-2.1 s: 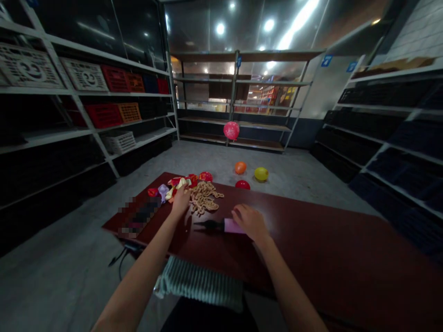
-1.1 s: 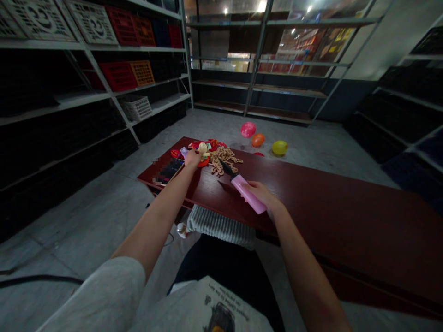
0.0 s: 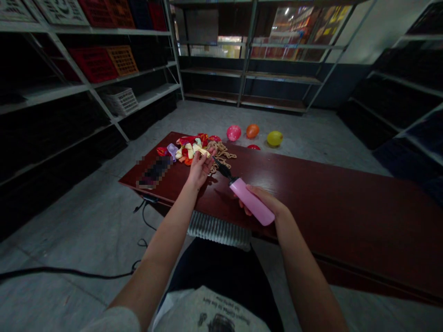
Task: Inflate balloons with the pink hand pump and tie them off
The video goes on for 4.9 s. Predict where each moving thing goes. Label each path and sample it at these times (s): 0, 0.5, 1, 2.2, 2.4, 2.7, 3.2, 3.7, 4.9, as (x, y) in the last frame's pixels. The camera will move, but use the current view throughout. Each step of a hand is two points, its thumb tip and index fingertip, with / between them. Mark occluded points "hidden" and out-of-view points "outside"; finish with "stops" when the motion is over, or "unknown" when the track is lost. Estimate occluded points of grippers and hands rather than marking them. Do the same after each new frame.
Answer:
pink hand pump: (247, 196) (245, 197) (246, 196) (244, 196) (244, 196) (243, 195) (236, 183) (242, 162) (242, 167)
pale yellow balloon: (201, 150) (204, 154) (211, 154) (214, 159) (212, 158) (211, 157) (184, 126) (168, 98) (187, 132)
left hand: (208, 153)/(203, 152) (210, 153)/(207, 154) (220, 157)/(216, 155) (222, 150)/(231, 155) (222, 144)/(229, 155) (224, 147)/(222, 159) (198, 128)/(199, 141) (186, 94)/(195, 116) (202, 126)/(210, 143)
right hand: (243, 185)/(238, 197) (242, 187)/(238, 199) (243, 186)/(239, 199) (241, 188)/(239, 196) (242, 188)/(240, 196) (236, 199)/(236, 192) (238, 194)/(237, 186) (246, 177)/(249, 164) (248, 177)/(250, 166)

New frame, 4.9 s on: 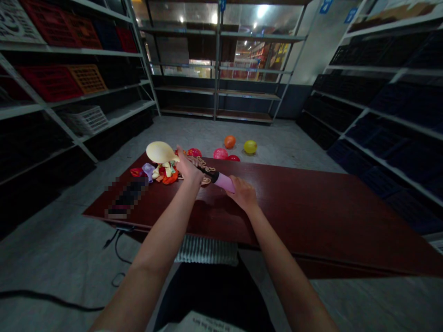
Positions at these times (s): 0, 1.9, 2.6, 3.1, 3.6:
pink hand pump: (220, 180) (215, 181) (234, 169) (237, 170) (215, 180)
pale yellow balloon: (161, 152) (146, 154) (179, 73) (218, 111) (160, 153)
left hand: (176, 145)/(186, 161) (159, 145)/(173, 160) (199, 84)/(209, 112) (234, 122)/(232, 142) (181, 146)/(186, 162)
right hand: (228, 188)/(229, 178) (227, 190)/(225, 179) (228, 184)/(232, 173) (230, 181)/(235, 171) (223, 189)/(223, 179)

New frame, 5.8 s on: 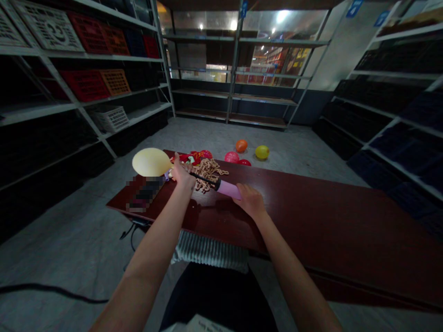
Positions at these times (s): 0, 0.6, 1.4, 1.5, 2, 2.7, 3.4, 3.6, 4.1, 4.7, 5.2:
pink hand pump: (223, 187) (231, 179) (232, 183) (231, 184) (224, 188) (246, 173) (231, 183) (229, 185) (225, 183) (250, 173) (230, 183)
pale yellow balloon: (152, 162) (147, 120) (178, 163) (180, 166) (135, 163) (211, 84) (180, 156) (169, 160) (133, 130) (229, 106) (187, 163)
left hand: (176, 147)/(180, 167) (173, 113)/(181, 141) unknown
right hand: (236, 196)/(236, 189) (236, 192)/(239, 183) (243, 192)/(244, 184) (240, 193)/(242, 185) (236, 196)/(239, 189) (238, 187)/(243, 183) (236, 193)/(240, 186) (236, 194)/(239, 187) (231, 195)/(234, 186) (240, 185)/(246, 180) (236, 191)/(239, 185)

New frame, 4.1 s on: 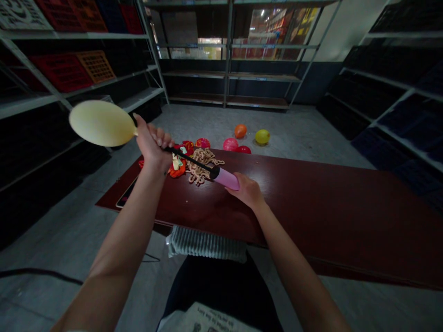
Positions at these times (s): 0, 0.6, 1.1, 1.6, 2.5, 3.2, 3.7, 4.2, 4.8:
pink hand pump: (219, 175) (246, 163) (226, 174) (219, 178) (248, 160) (227, 172) (217, 177) (237, 165) (237, 169)
pale yellow balloon: (102, 123) (217, 84) (177, 156) (134, 156) (209, 49) (166, 142) (111, 144) (147, 66) (189, 117)
left hand: (133, 114)/(151, 138) (242, 94)/(237, 124) (191, 144)/(200, 159) (151, 142)/(166, 159) (234, 74)/(233, 105) (189, 137)/(195, 151) (139, 132)/(150, 148) (186, 76)/(195, 108) (215, 125)/(218, 143)
right hand: (228, 187)/(231, 177) (237, 175)/(243, 170) (233, 182)/(236, 175) (230, 185)/(232, 176) (238, 175)/(243, 169) (233, 181)/(236, 172) (230, 185)/(232, 178) (236, 180)/(241, 173) (236, 179)/(241, 172)

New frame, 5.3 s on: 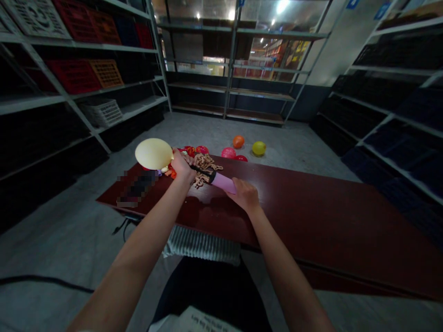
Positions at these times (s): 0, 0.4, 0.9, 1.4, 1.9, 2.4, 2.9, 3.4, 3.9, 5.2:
pink hand pump: (219, 180) (216, 181) (234, 170) (230, 174) (216, 181) (222, 178) (236, 171) (222, 177) (215, 182) (227, 175)
pale yellow balloon: (156, 133) (120, 141) (175, 101) (188, 133) (144, 158) (132, 121) (198, 121) (175, 154) (133, 158) (179, 139)
right hand: (228, 188)/(232, 182) (227, 190)/(230, 182) (236, 185)/(242, 177) (233, 184)/(239, 177) (226, 189)/(230, 182) (229, 188)/(234, 179) (235, 183)/(242, 176) (228, 186)/(234, 180) (225, 190)/(230, 182) (229, 185)/(235, 177)

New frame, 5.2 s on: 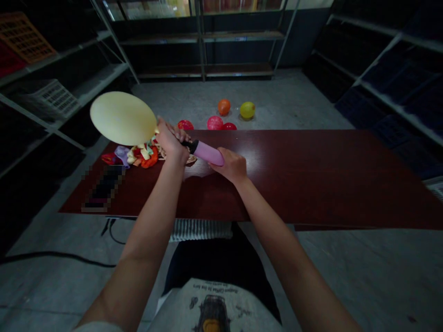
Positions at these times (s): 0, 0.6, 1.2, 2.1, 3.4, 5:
pink hand pump: (205, 151) (192, 163) (204, 147) (200, 156) (217, 144) (212, 143)
pale yellow balloon: (124, 118) (53, 158) outside (119, 134) (133, 60) outside
left hand: (158, 115)/(169, 132) (95, 135)/(109, 153) (75, 49)/(110, 87) (152, 129)/(159, 143) (173, 67)/(187, 105) (98, 26)/(134, 72)
right hand: (211, 161)/(216, 151) (206, 169)/(210, 159) (213, 162)/(219, 149) (208, 166)/(213, 156) (217, 157)/(222, 144) (217, 157)/(222, 147)

